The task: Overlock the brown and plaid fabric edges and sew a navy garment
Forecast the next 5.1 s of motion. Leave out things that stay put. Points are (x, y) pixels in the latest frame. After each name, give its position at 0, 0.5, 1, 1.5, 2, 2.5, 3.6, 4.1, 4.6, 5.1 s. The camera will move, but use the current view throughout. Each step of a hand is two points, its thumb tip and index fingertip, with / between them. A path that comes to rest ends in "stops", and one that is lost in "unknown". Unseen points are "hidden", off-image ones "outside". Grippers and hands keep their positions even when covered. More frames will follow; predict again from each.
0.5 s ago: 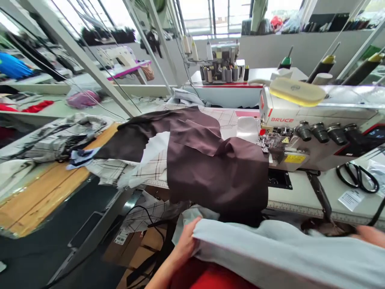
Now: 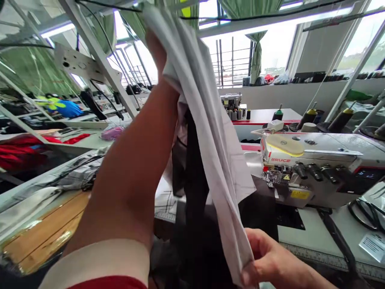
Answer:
dark brown fabric panel: (208, 213) (208, 213) (208, 213) (208, 213) (208, 213) (208, 213) (229, 175) (229, 183) (229, 188) (220, 186)
light grey plaid fabric piece: (208, 132) (201, 173) (203, 185) (217, 188) (232, 189) (231, 187) (238, 181) (238, 179) (240, 180) (236, 181)
right hand: (246, 276)/(233, 254) (225, 231)/(217, 223) (222, 232)/(217, 226) (249, 249)/(242, 254) (268, 213)/(265, 217) (265, 222)/(267, 231) (283, 217)/(284, 226) (284, 208)/(275, 205) (272, 211)/(269, 215) (263, 209)/(262, 215)

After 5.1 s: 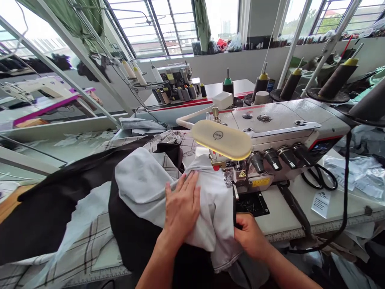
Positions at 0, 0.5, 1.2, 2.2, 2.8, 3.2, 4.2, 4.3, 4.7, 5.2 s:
dark brown fabric panel: (137, 239) (147, 213) (159, 228) (154, 226) (125, 258) (146, 267) (155, 227) (155, 226) (160, 229) (163, 223)
light grey plaid fabric piece: (180, 201) (181, 189) (190, 189) (182, 183) (178, 199) (173, 200) (185, 185) (185, 185) (183, 184) (187, 181)
left hand: (199, 185)/(202, 172) (209, 184)/(209, 176) (226, 227)/(234, 230) (226, 203)/(233, 201) (182, 244)/(206, 231) (171, 156)/(185, 153) (216, 229)/(219, 221) (211, 226)/(218, 222) (228, 241)/(237, 235) (233, 211)/(240, 210)
right hand: (223, 226)/(223, 233) (212, 222)/(208, 218) (229, 231)/(224, 218) (225, 211)/(222, 201) (205, 270)/(195, 252) (193, 236)/(189, 222) (227, 222)/(220, 215) (226, 221)/(219, 215) (224, 229)/(219, 215) (225, 214)/(223, 209)

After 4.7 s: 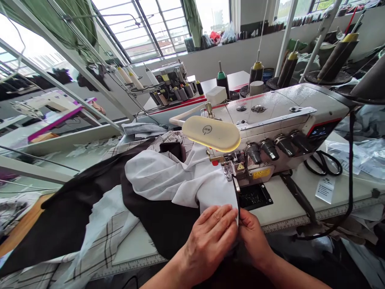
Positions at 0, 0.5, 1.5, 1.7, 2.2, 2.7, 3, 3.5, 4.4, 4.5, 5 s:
dark brown fabric panel: (165, 223) (167, 217) (147, 234) (147, 234) (147, 234) (147, 234) (190, 227) (206, 220) (201, 206) (198, 212) (197, 213)
light grey plaid fabric piece: (183, 181) (187, 177) (188, 185) (186, 191) (141, 252) (136, 215) (133, 199) (138, 198) (139, 190) (142, 191) (142, 188)
left hand: (229, 230)/(239, 224) (233, 202)/(240, 201) (183, 225)/(192, 227) outside/(223, 263) unknown
right hand: (226, 220)/(221, 207) (226, 205)/(225, 201) (224, 264)/(214, 284) outside (165, 268)/(165, 237) (190, 288)/(187, 262) (231, 222)/(233, 210) (222, 230)/(217, 218) (179, 224)/(171, 233) (192, 228)/(189, 231) (215, 213)/(216, 216)

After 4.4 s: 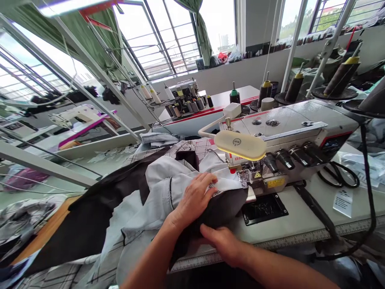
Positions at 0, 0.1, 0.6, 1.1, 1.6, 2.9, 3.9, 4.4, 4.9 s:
dark brown fabric panel: (217, 213) (213, 220) (214, 220) (214, 221) (215, 227) (229, 236) (232, 235) (243, 206) (188, 241)
light grey plaid fabric piece: (168, 193) (168, 194) (169, 192) (167, 195) (178, 195) (195, 195) (192, 195) (188, 192) (192, 193)
left hand: (218, 187)/(220, 187) (213, 186)/(215, 187) (216, 172)/(216, 174) (216, 180)/(218, 185) (229, 194)/(230, 194) (250, 211)/(257, 209) (243, 204)/(251, 200) (238, 206)/(242, 203) (244, 207)/(250, 203)
right hand: (201, 228)/(192, 238) (212, 232)/(207, 237) (234, 218)/(234, 222) (237, 217)/(235, 219) (239, 216)/(234, 214) (234, 214)/(236, 226) (238, 212)/(235, 210) (235, 211)/(232, 207) (235, 216)/(234, 219)

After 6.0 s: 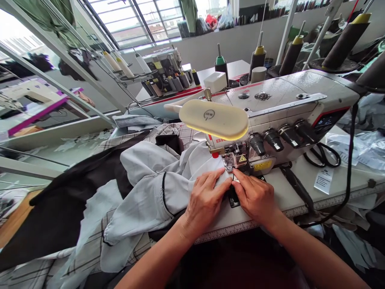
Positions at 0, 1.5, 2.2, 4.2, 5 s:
dark brown fabric panel: (165, 231) (207, 212) (203, 214) (207, 217) (149, 208)
light grey plaid fabric piece: (165, 186) (155, 187) (150, 188) (161, 199) (178, 178)
left hand: (225, 186)/(232, 179) (188, 178)/(184, 171) (170, 172)/(174, 180) (165, 162)/(175, 164) (218, 188)/(216, 199)
right hand: (235, 182)/(232, 170) (226, 216)/(218, 209) (225, 217)/(220, 215) (224, 212)/(227, 219) (225, 203)/(222, 198)

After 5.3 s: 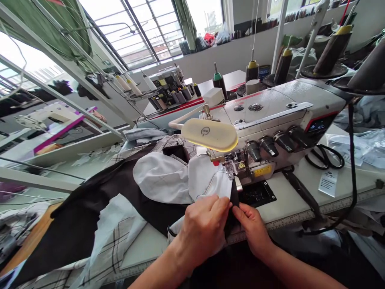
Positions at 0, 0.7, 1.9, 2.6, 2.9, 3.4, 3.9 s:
dark brown fabric panel: (162, 215) (170, 211) (170, 214) (168, 208) (149, 208) (159, 211) (167, 206)
light grey plaid fabric piece: (189, 183) (187, 181) (190, 185) (190, 181) (197, 196) (192, 186) (195, 182)
left hand: (227, 206)/(227, 210) (233, 204)/(237, 195) (222, 225)/(226, 229) (232, 202)/(236, 201) (216, 166)/(220, 163) (232, 226)/(235, 228) (219, 221)/(228, 221)
right hand: (232, 209)/(228, 219) (233, 208)/(230, 214) (229, 221)/(229, 232) (230, 207)/(224, 203) (216, 213)/(212, 209) (226, 221)/(224, 217) (237, 223)/(232, 220)

